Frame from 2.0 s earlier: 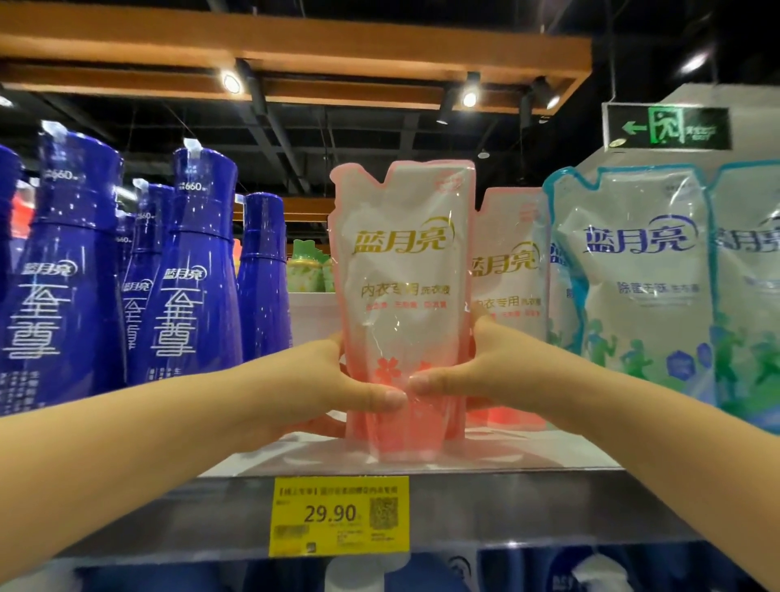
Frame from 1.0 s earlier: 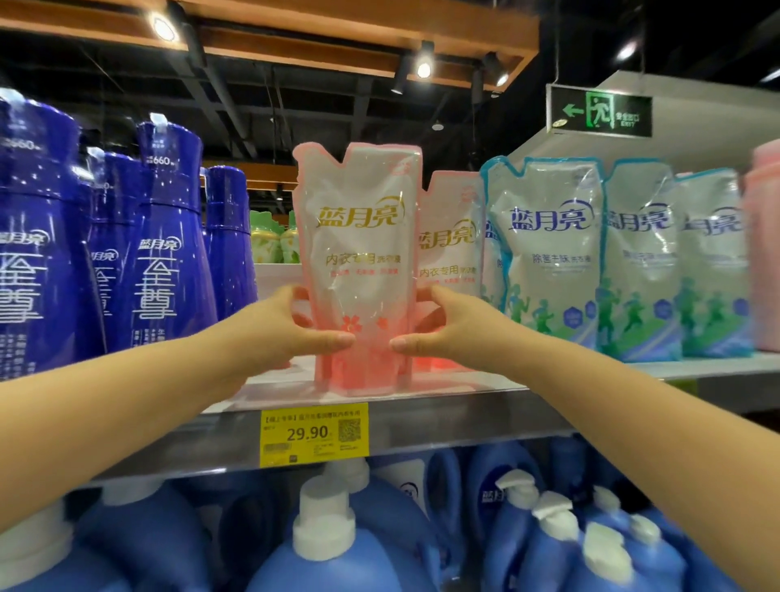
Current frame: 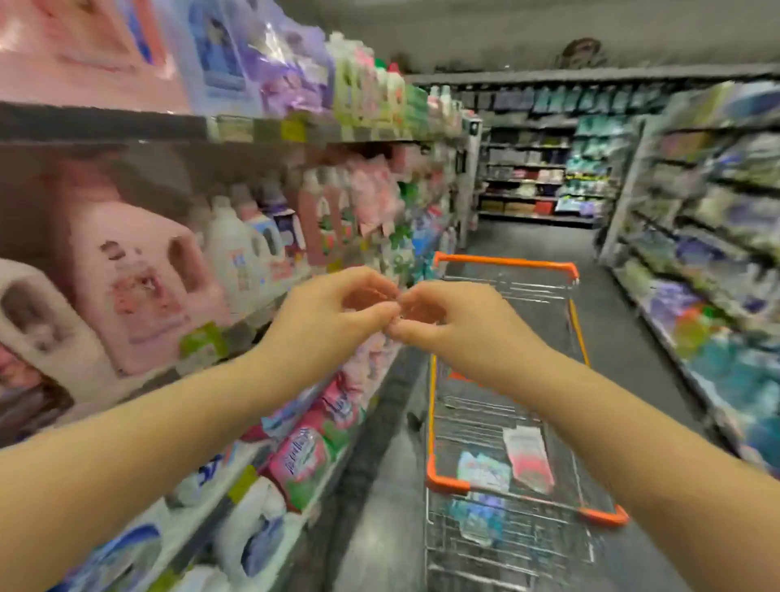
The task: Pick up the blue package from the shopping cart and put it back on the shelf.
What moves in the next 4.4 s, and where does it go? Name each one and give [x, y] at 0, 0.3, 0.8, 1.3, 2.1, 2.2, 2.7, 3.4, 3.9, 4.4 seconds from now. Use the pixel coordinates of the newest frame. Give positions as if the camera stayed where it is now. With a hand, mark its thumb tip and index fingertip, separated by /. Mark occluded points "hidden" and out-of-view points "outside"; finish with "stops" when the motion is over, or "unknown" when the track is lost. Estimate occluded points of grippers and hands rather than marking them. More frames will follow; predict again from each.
pink and white detergent pouch: [528, 458] [528, 458] [528, 458] [534, 455] [531, 431] [535, 419] [533, 351] [458, 217] outside hidden
left hand: [408, 316]/[408, 306] [491, 354]/[494, 350] [517, 405]/[512, 402] [527, 455]/[520, 464] [527, 411]/[527, 418] [528, 405]/[526, 411] [512, 348]/[510, 353] [475, 246]/[466, 235] outside/[3, 143] unknown
right hand: [378, 328]/[384, 321] [503, 363]/[506, 365] [539, 406]/[547, 410] [537, 456]/[552, 477] [536, 438]/[512, 446] [545, 430]/[520, 425] [541, 341]/[518, 349] [458, 206]/[454, 192] outside unknown

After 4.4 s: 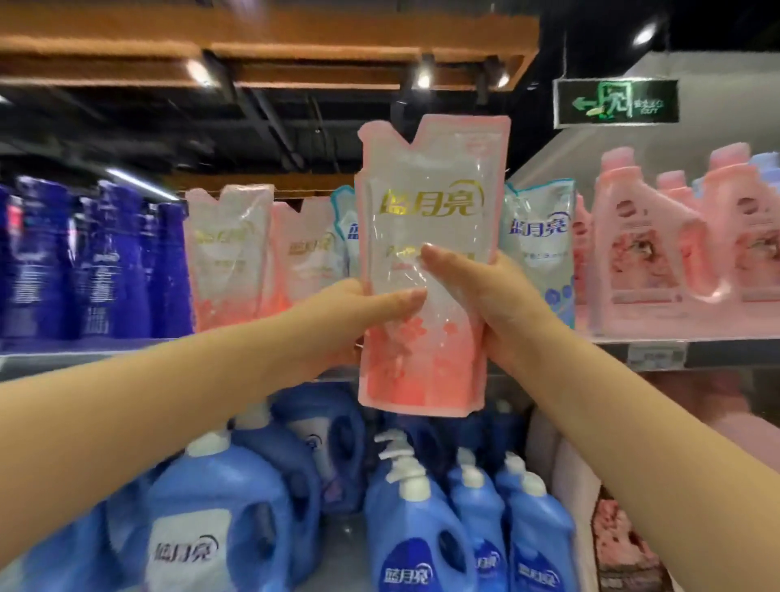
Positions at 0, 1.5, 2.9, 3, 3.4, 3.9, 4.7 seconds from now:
pink and white detergent pouch: [429, 266] [317, 257] [310, 268] stops
left hand: [430, 300]/[431, 313] [304, 276]/[306, 281] [285, 315]/[286, 318] [281, 309]/[281, 314] [276, 304]/[279, 308] [397, 373]/[403, 385] unknown
right hand: [416, 253]/[420, 238] [293, 247]/[311, 249] [299, 318]/[322, 311] [300, 313]/[330, 311] [290, 308]/[325, 294] [408, 397]/[412, 380] outside

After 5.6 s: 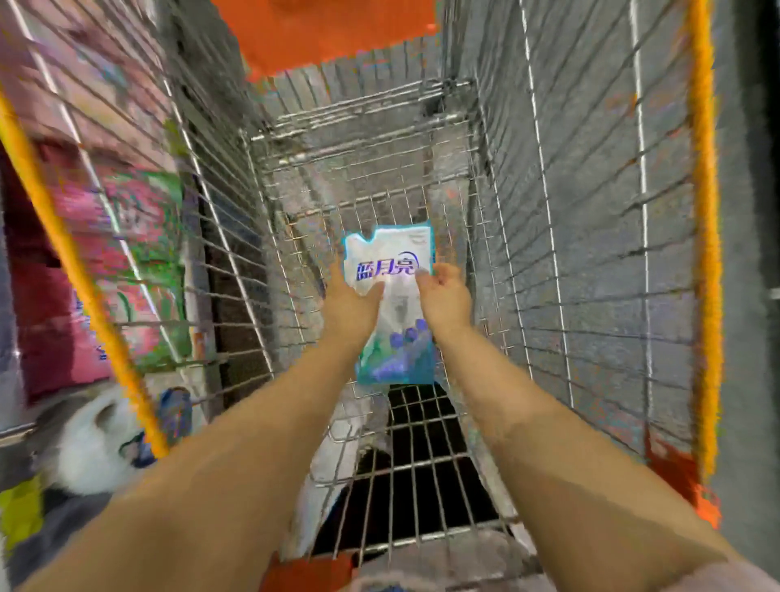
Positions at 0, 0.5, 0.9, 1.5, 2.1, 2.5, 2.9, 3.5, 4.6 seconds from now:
left hand: [379, 284]/[340, 259] [379, 295]/[377, 304] [397, 289]/[403, 298] [374, 338]/[375, 299] unknown
right hand: [416, 270]/[427, 268] [395, 295]/[406, 312] [390, 292]/[403, 301] [371, 360]/[393, 315] unknown

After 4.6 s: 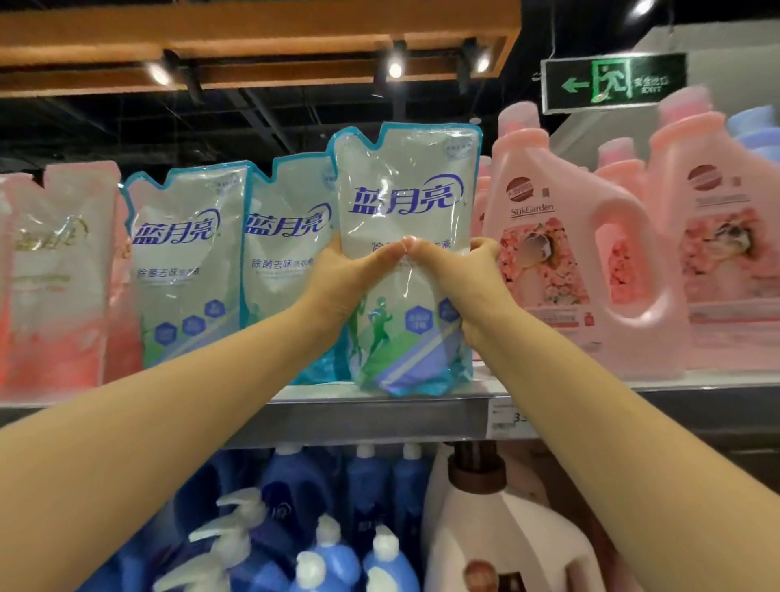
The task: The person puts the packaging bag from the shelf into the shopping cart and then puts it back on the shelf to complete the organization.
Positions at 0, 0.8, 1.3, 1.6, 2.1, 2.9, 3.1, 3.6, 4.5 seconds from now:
blue and white detergent pouch: [406, 259] [404, 250] [424, 255] [425, 254] [406, 254] [408, 255] [409, 257] stops
left hand: [425, 246]/[389, 222] [401, 256]/[377, 245] [413, 266]/[389, 268] [412, 266]/[389, 275] [383, 240]/[376, 270] [411, 310]/[375, 285] [417, 344]/[377, 291] [418, 341]/[375, 287] [422, 352]/[382, 287]
right hand: [410, 237]/[465, 243] [417, 234]/[467, 246] [433, 238]/[457, 265] [423, 236]/[447, 264] [429, 255]/[466, 277] [406, 287]/[476, 277] [403, 287]/[467, 289] [399, 311]/[435, 335] [486, 377]/[453, 336]

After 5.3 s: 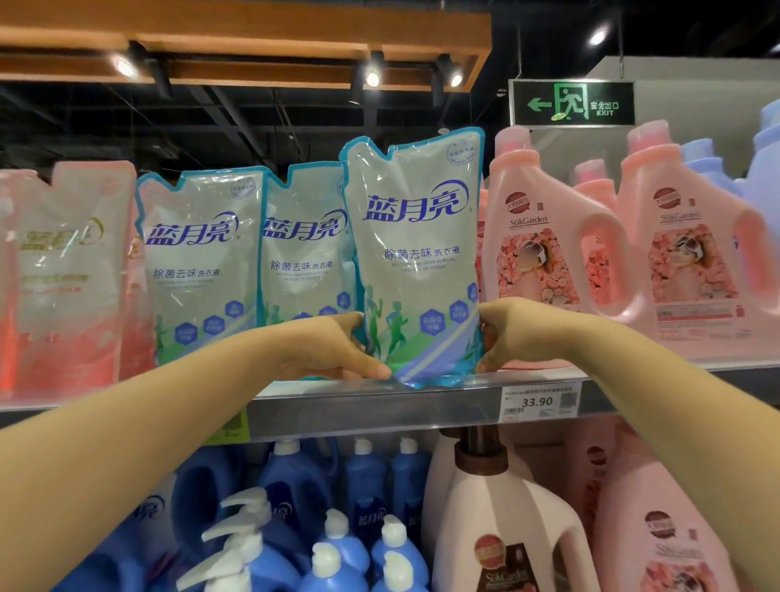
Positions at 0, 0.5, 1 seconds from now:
left hand: [387, 377]/[385, 332] [376, 375]/[374, 360] [379, 375]/[377, 356]

